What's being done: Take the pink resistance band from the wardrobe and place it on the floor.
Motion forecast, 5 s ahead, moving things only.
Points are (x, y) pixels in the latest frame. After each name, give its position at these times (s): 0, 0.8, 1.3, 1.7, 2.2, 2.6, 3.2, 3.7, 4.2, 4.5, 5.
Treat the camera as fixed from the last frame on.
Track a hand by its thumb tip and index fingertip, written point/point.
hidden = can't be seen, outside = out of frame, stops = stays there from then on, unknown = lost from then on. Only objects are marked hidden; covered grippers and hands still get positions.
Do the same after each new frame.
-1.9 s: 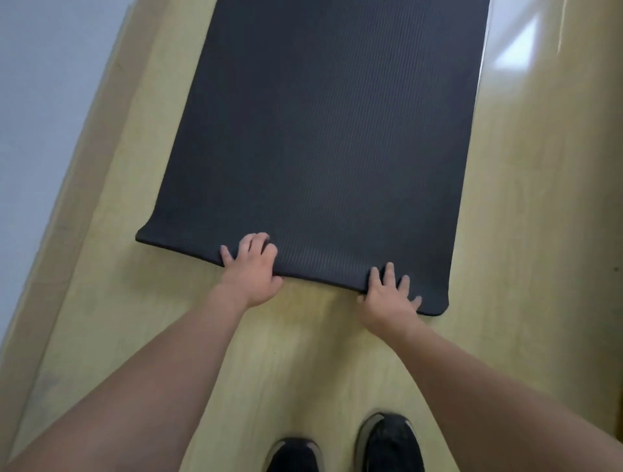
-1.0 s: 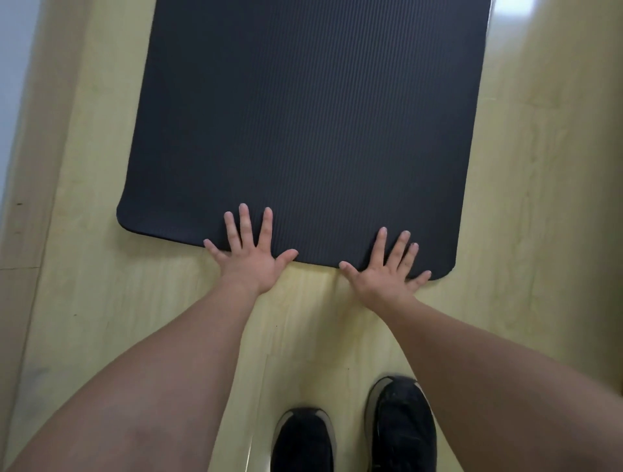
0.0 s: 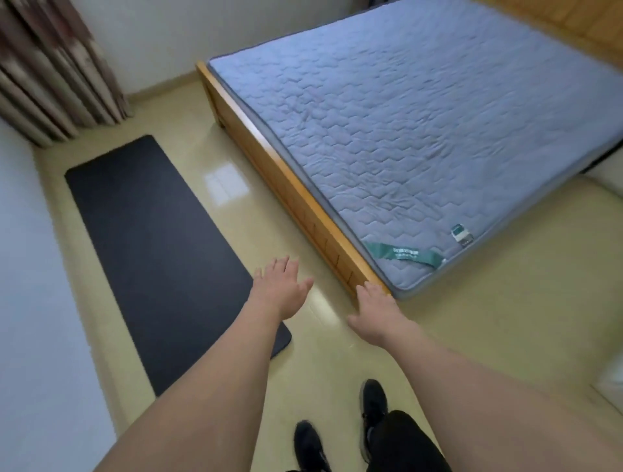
left hand: (309, 274)/(296, 253) outside outside outside outside outside outside outside outside outside outside
right hand: (347, 311)/(359, 280) outside outside outside outside outside outside outside outside outside outside

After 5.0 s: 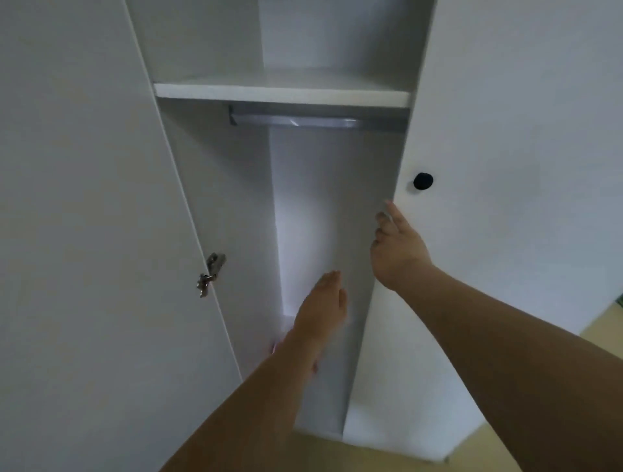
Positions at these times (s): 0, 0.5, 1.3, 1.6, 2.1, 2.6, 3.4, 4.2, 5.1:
white wardrobe door with black knob: (496, 214) (533, 246) outside outside outside outside stops
left hand: (342, 287)/(336, 268) (386, 337)/(370, 349) outside outside outside (397, 369)/(379, 331) (296, 356)/(278, 342) (296, 369)/(285, 355) (290, 369)/(280, 358)
right hand: (375, 256)/(379, 242) (394, 294)/(402, 293) outside outside outside (439, 365)/(418, 320) (329, 332)/(312, 325) (314, 356)/(301, 347) (306, 357)/(298, 356)

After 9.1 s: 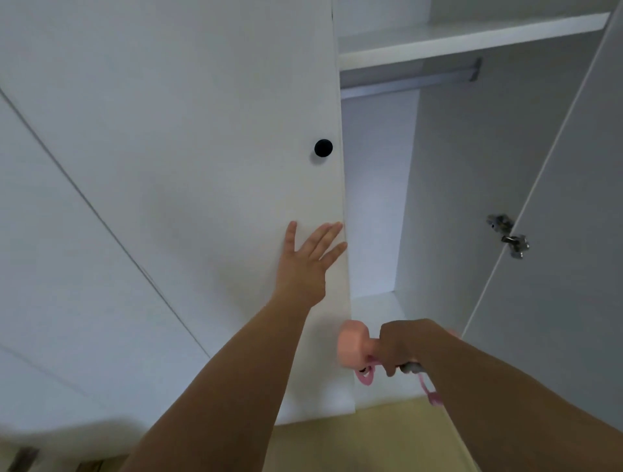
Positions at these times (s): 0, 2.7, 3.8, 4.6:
white wardrobe door with black knob: (219, 195) (226, 213) stops
white wardrobe door with black knob: (569, 272) (452, 209) (441, 188) (448, 190)
pink resistance band and dumbbell bundle: (380, 354) (454, 390) (406, 331) (412, 339)
left hand: (316, 267)/(344, 237) (386, 303)/(399, 262) (363, 274)/(379, 239) (357, 276)/(372, 240)
right hand: (391, 367)/(395, 363) (462, 403)/(476, 405) (417, 341)/(420, 338) (421, 350)/(426, 346)

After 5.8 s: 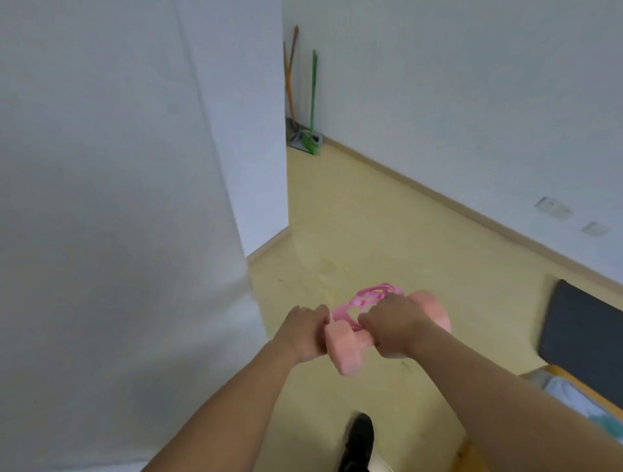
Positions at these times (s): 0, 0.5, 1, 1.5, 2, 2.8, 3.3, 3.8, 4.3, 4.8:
pink resistance band and dumbbell bundle: (370, 326) (500, 239) (530, 184) (622, 192) outside outside outside outside outside outside
left hand: (329, 335)/(327, 321) (445, 257)/(460, 222) (486, 206)/(494, 198) (576, 190)/(581, 192) outside outside outside outside outside outside
right hand: (381, 330)/(372, 330) (496, 252)/(485, 251) (534, 201)/(526, 202) (618, 211)/(609, 209) outside outside outside outside outside outside

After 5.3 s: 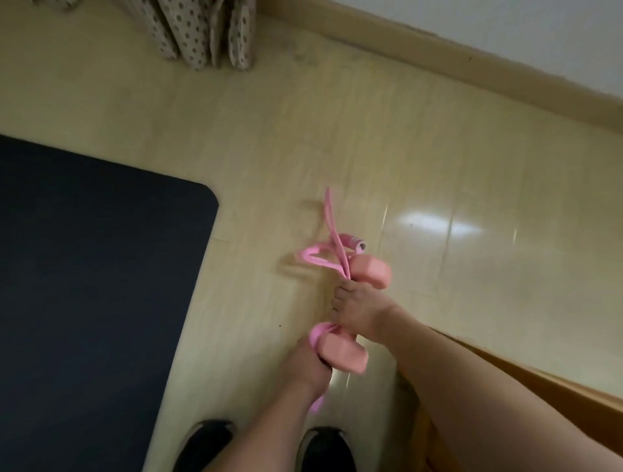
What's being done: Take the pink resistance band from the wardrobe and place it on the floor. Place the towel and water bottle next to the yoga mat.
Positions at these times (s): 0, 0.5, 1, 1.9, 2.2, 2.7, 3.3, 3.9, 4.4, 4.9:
pink resistance band and dumbbell bundle: (344, 304) (351, 315) (344, 328) hidden hidden hidden hidden hidden hidden hidden
left hand: (325, 354)/(330, 341) (333, 368)/(318, 356) (311, 358)/(298, 342) unknown
right hand: (373, 330)/(364, 323) (361, 338)/(339, 315) (372, 344)/(344, 306) unknown

